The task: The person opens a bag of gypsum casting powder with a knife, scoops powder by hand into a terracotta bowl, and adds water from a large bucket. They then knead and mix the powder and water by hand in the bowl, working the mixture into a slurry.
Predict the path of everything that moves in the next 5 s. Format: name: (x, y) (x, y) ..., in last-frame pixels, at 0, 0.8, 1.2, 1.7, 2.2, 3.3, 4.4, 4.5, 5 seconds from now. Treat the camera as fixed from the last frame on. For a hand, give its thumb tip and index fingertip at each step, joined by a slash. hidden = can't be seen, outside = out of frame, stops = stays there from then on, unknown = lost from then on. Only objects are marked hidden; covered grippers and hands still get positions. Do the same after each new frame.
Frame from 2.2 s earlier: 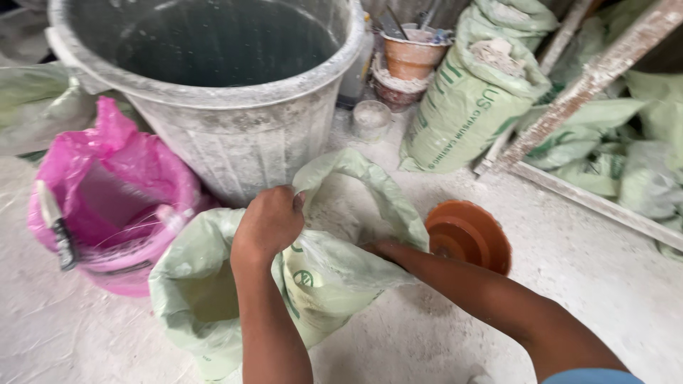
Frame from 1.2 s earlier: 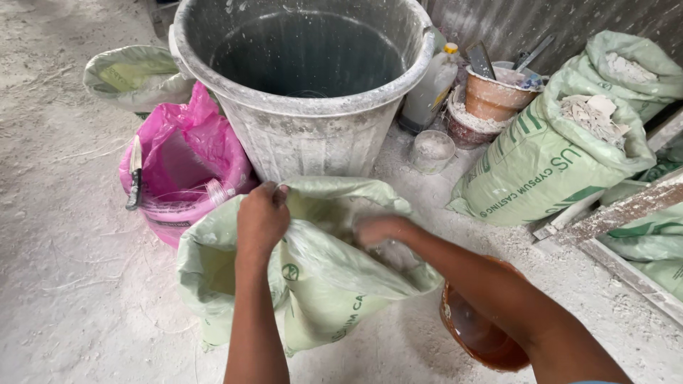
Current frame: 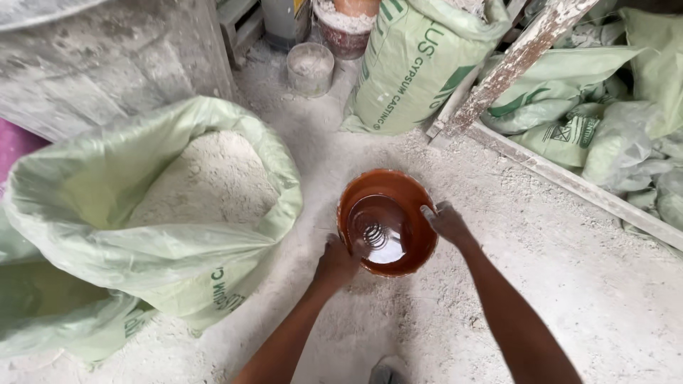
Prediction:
terracotta-colored bowl: (387, 222) (328, 215) (315, 213) stops
open light green bag of gypsum powder: (165, 208) (165, 208) (165, 208) (179, 207) (159, 213) (157, 213) (157, 213) (175, 213) (184, 208)
left hand: (366, 234)/(341, 237) (293, 231)/(299, 237) (314, 269)/(300, 254) (135, 219)/(81, 170) (85, 226)/(87, 188) (258, 214)/(247, 186) (137, 190)/(115, 161) (123, 180)/(121, 166) (107, 164)/(109, 152)
right hand: (421, 203)/(435, 203) (360, 183)/(370, 191) (337, 142)/(337, 128) (224, 203)/(225, 201) (201, 192)/(189, 193) (322, 206)/(322, 198) (196, 203)/(202, 202) (190, 215)/(194, 216) (194, 179)/(184, 174)

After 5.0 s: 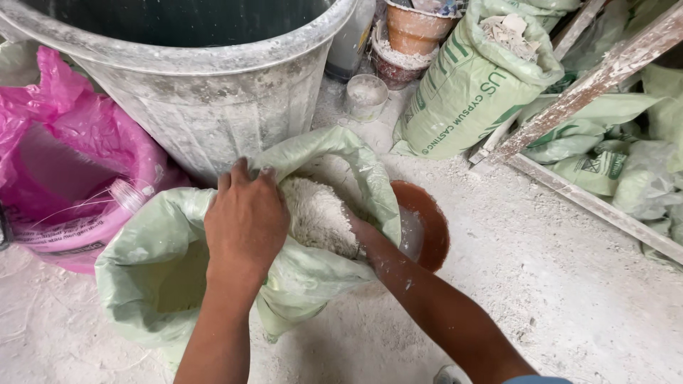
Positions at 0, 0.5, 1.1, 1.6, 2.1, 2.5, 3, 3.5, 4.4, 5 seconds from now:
open light green bag of gypsum powder: (320, 222) (323, 221) (323, 221) (324, 222) (323, 227) (320, 220) (323, 221) (323, 221) (311, 209) (313, 219)
left hand: (276, 182)/(269, 172) (375, 190)/(364, 167) (384, 200)/(367, 177) (286, 175)/(276, 163) (274, 166)/(270, 165) (274, 164)/(269, 161) (319, 169)/(309, 118) (382, 204)/(377, 168) (319, 245)/(311, 238) (284, 189)/(271, 177)
right hand: (311, 197)/(295, 191) (363, 195)/(360, 180) (392, 220)/(394, 210) (344, 202)/(347, 198) (301, 223)/(307, 236) (309, 199)/(290, 213) (334, 177)/(315, 177) (393, 214)/(390, 208) (374, 165)/(382, 177) (287, 199)/(295, 189)

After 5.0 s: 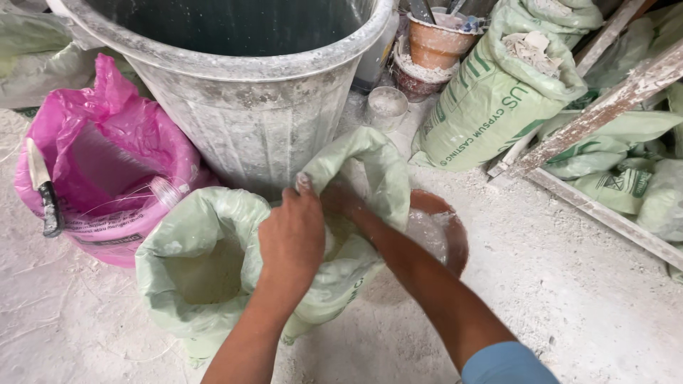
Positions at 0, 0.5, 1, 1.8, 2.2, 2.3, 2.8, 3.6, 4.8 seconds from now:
left hand: (313, 195)/(301, 183) (309, 176)/(304, 186) (384, 193)/(366, 164) (432, 215)/(416, 196) (384, 199)/(368, 178) (358, 182)/(342, 168) (316, 189)/(312, 189) (347, 175)/(343, 160) (401, 201)/(392, 190)
right hand: (310, 205)/(317, 196) (311, 248)/(303, 250) (346, 203)/(333, 197) (425, 214)/(415, 210) (407, 193)/(396, 184) (357, 199)/(348, 192) (327, 237)/(324, 233) (330, 196)/(320, 191) (424, 213)/(418, 207)

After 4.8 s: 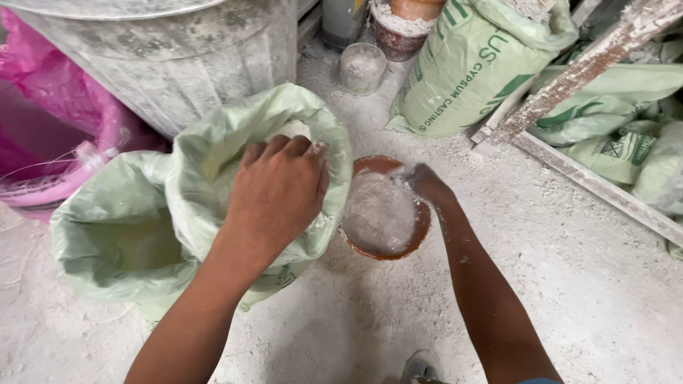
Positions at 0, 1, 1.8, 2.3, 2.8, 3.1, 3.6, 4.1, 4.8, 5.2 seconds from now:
open light green bag of gypsum powder: (259, 187) (277, 186) (260, 183) (260, 183) (270, 192) (271, 196) (268, 194) (256, 189) (256, 189) (267, 193)
left hand: (319, 163)/(314, 151) (240, 139)/(236, 126) (313, 160)/(314, 145) (336, 186)/(335, 166) (252, 137)/(238, 113) (213, 130)/(219, 130) (214, 135)/(201, 115) (316, 154)/(306, 126) (334, 161)/(328, 131) (265, 157)/(253, 131)
right hand: (392, 181)/(387, 174) (267, 215)/(261, 218) (358, 160)/(346, 155) (392, 194)/(383, 192) (370, 150)/(359, 144) (267, 191)/(267, 183) (247, 196)/(245, 199) (355, 149)/(350, 153) (380, 155)/(384, 161) (253, 170)/(258, 161)

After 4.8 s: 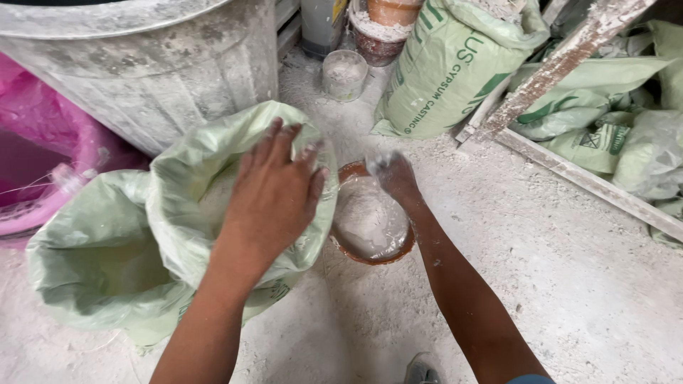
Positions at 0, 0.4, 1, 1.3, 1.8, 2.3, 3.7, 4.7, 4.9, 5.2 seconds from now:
terracotta-colored bowl: (370, 213) (370, 213) (370, 213) (370, 213) (370, 213) (370, 213) (549, 352) outside outside outside
open light green bag of gypsum powder: (241, 203) (256, 208) (252, 195) stops
left hand: (320, 172)/(312, 142) (250, 172)/(236, 146) (272, 191)/(266, 161) (325, 204)/(320, 186) (357, 235)/(356, 231) (361, 272)/(347, 267) (445, 333)/(442, 359) outside outside outside
right hand: (366, 161)/(371, 167) (238, 184)/(243, 175) (260, 192)/(261, 190) (352, 157)/(348, 161) (379, 192)/(382, 200) (384, 202)/(383, 201) (602, 311)/(596, 318) outside outside outside

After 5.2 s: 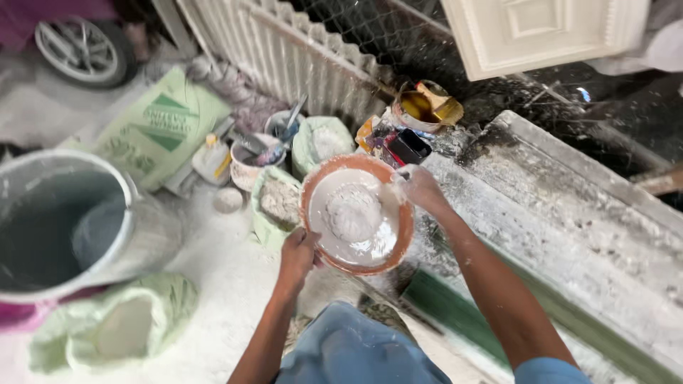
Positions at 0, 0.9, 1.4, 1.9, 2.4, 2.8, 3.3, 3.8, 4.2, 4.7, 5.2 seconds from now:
terracotta-colored bowl: (356, 214) (348, 212) (355, 211) (358, 211) (359, 211) (359, 210) (363, 208) (361, 207) (350, 202) (335, 204) (332, 206)
left hand: (317, 233)/(318, 243) (304, 232)/(301, 242) (311, 215)/(301, 215) (321, 206)/(301, 198) (322, 205)/(299, 195) (320, 205)/(300, 196) (320, 207)/(300, 195) (316, 204)/(294, 195) (305, 203)/(285, 195) (298, 214)/(274, 210) (288, 216)/(269, 211)
right hand: (397, 179)/(399, 178) (356, 215)/(350, 212) (345, 196)/(344, 189) (368, 192)/(376, 191) (360, 229)/(365, 216) (368, 185)/(370, 182) (372, 196)/(375, 187) (380, 184)/(385, 181) (385, 174)/(384, 168) (365, 166)/(364, 156) (365, 166)/(363, 156)

